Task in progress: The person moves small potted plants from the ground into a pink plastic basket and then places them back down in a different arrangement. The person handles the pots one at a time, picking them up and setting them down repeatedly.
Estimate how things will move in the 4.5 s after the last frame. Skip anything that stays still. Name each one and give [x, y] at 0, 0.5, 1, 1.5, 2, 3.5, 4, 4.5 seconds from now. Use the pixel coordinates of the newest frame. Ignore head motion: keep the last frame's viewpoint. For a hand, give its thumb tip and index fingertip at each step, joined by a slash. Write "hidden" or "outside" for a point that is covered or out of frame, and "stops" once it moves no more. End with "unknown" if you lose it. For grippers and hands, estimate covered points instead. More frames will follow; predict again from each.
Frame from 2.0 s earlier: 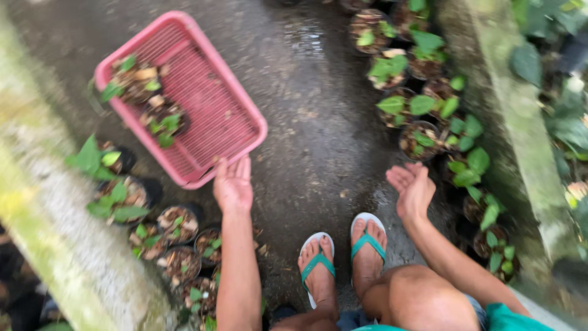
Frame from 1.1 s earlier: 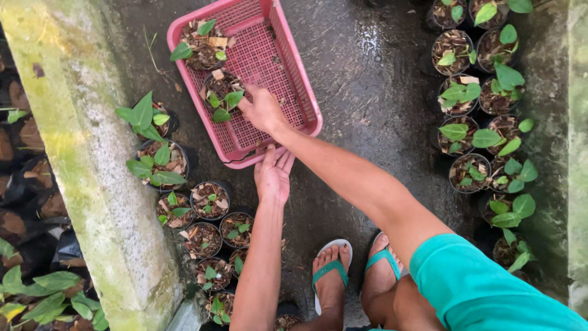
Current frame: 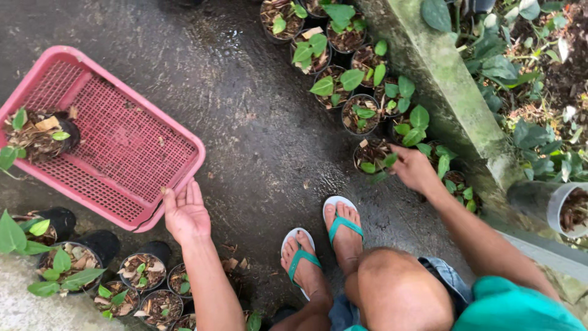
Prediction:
pink plastic basket: [101, 138] [98, 139] [98, 138] [129, 143] [159, 142] [142, 142] [151, 144] [108, 108]
small black pot with seedling: [374, 157] [384, 144] stops
small black pot with seedling and bark chips: [39, 136] [39, 136] [39, 136] [39, 136] [94, 135] [411, 183] [408, 168] [408, 168]
left hand: [165, 192]/[170, 183] [163, 191]/[170, 182] [167, 191]/[168, 183] [189, 198]/[173, 192] [217, 194]/[222, 188] [186, 217]/[182, 205] [189, 217]/[175, 206] [149, 190]/[142, 185]
right hand: [391, 159]/[387, 146] [396, 155]/[391, 149] [406, 161]/[404, 158] [218, 156]/[211, 145] [114, 144]/[123, 125] [415, 196]/[412, 185] [410, 190]/[405, 186] [297, 147]/[295, 137]

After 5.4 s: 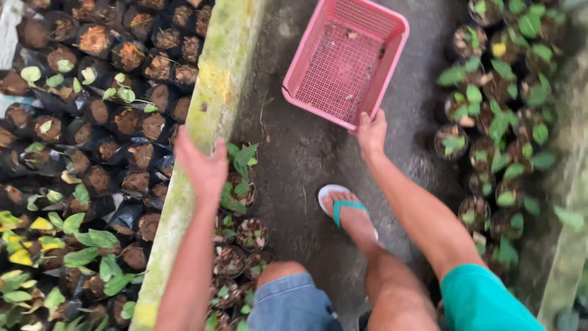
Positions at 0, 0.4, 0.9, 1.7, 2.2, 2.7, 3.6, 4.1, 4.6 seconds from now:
pink plastic basket: [345, 61] [330, 27] [331, 29] [331, 29] hidden hidden hidden hidden hidden
left hand: [225, 143]/[183, 128] [209, 188]/[163, 174] [195, 225]/[153, 214] [261, 299]/[237, 291] outside outside outside outside outside
right hand: [363, 115]/[365, 110] [358, 79]/[368, 79] [181, 173]/[173, 169] [249, 151]/[249, 148] [247, 175]/[249, 170] [232, 214]/[235, 206] outside outside outside

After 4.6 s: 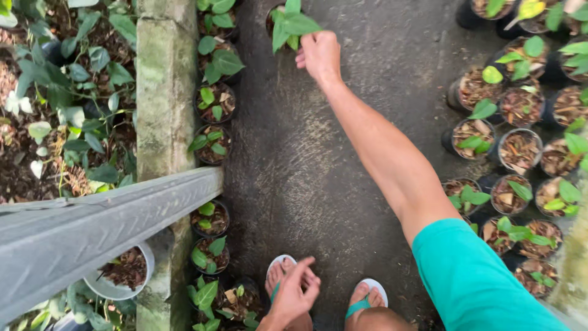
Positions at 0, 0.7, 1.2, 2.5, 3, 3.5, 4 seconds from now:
small black pot with large pointed leaves: [288, 25] outside outside hidden hidden hidden hidden
small black pot with one yellow-green and one green leaf: [479, 90] [479, 90] [479, 90] [281, 38] [266, 23] stops
left hand: [313, 281]/[309, 258] [316, 302]/[320, 276] [313, 294]/[317, 273] [318, 291]/[319, 271] [315, 290]/[316, 271] [319, 291]/[321, 272] [321, 292]/[322, 273]
right hand: [308, 31]/[300, 42] outside [418, 65]/[415, 63] [297, 51]/[290, 62] [274, 36]/[269, 51] [450, 145]/[440, 141] [455, 144]/[446, 143]

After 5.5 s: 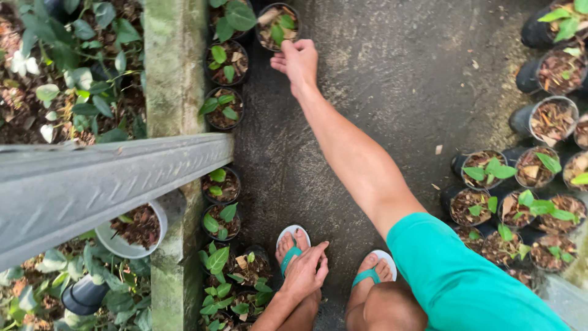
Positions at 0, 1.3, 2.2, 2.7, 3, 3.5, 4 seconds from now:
small black pot with seedling: [483, 170] [462, 149] [272, 71] stops
small black pot with seedling: [470, 207] [470, 207] [470, 207] [470, 207] [469, 209] [389, 168] [264, 122]
left hand: [324, 262]/[325, 243] [337, 258]/[333, 235] [315, 245]/[302, 222] [333, 253]/[327, 224] [376, 249]/[375, 222] [361, 265]/[358, 239] [334, 254]/[328, 231]
right hand: [286, 42]/[291, 45] [474, 136]/[460, 126] [286, 77]/[288, 71] [439, 170]/[431, 161] [473, 192]/[461, 183] [406, 155]/[398, 145] [284, 119]/[284, 114]

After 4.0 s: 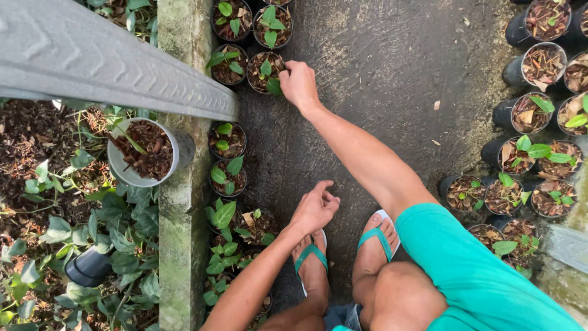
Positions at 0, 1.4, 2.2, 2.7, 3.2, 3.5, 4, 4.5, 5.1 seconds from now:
small black pot with tiny seedling: [464, 194] [462, 191] [261, 112] [251, 107] stops
small black pot with three-leaf seedling: [488, 241] [488, 241] [488, 241] [488, 241] [488, 241] [488, 241] [485, 244] [396, 199] [268, 148]
left hand: [338, 200]/[331, 182] [381, 185]/[375, 172] [313, 243]/[305, 229] [310, 245]/[301, 232] [331, 258]/[325, 242] [361, 276]/[354, 255] [369, 279]/[367, 259] [361, 278]/[357, 258] [344, 272]/[338, 255]
right hand: [286, 70]/[285, 67] [477, 177]/[458, 169] [279, 109]/[277, 107] [267, 107]/[267, 103] [354, 152]/[351, 143] [455, 182]/[448, 180] [487, 225]/[467, 222] [407, 187]/[395, 178] [286, 142]/[285, 136]

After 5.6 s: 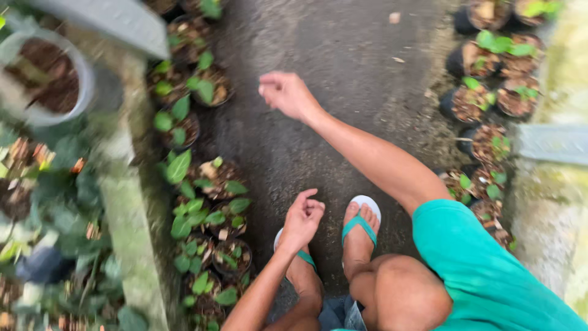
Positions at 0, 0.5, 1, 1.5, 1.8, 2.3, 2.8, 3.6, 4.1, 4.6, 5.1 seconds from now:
small black pot with round-leaf seedling: [455, 186] [455, 186] [453, 186] [402, 145] [294, 125] [216, 133] [219, 133] [219, 133] [219, 133] [219, 133] hidden
left hand: [322, 206]/[317, 191] [352, 203]/[349, 188] [354, 206]/[352, 191] [343, 201]/[337, 187] [332, 201]/[326, 187] [315, 205]/[308, 193] [329, 191]/[323, 179] [346, 141]/[347, 136] [292, 185]/[294, 195] outside outside
right hand: [263, 90]/[261, 84] [442, 156]/[431, 153] [461, 171]/[440, 168] [416, 131]/[408, 124] [314, 114]/[307, 108] [235, 120]/[234, 115] [276, 125]/[276, 111] [391, 108]/[396, 112] [396, 163]/[393, 168] outside outside

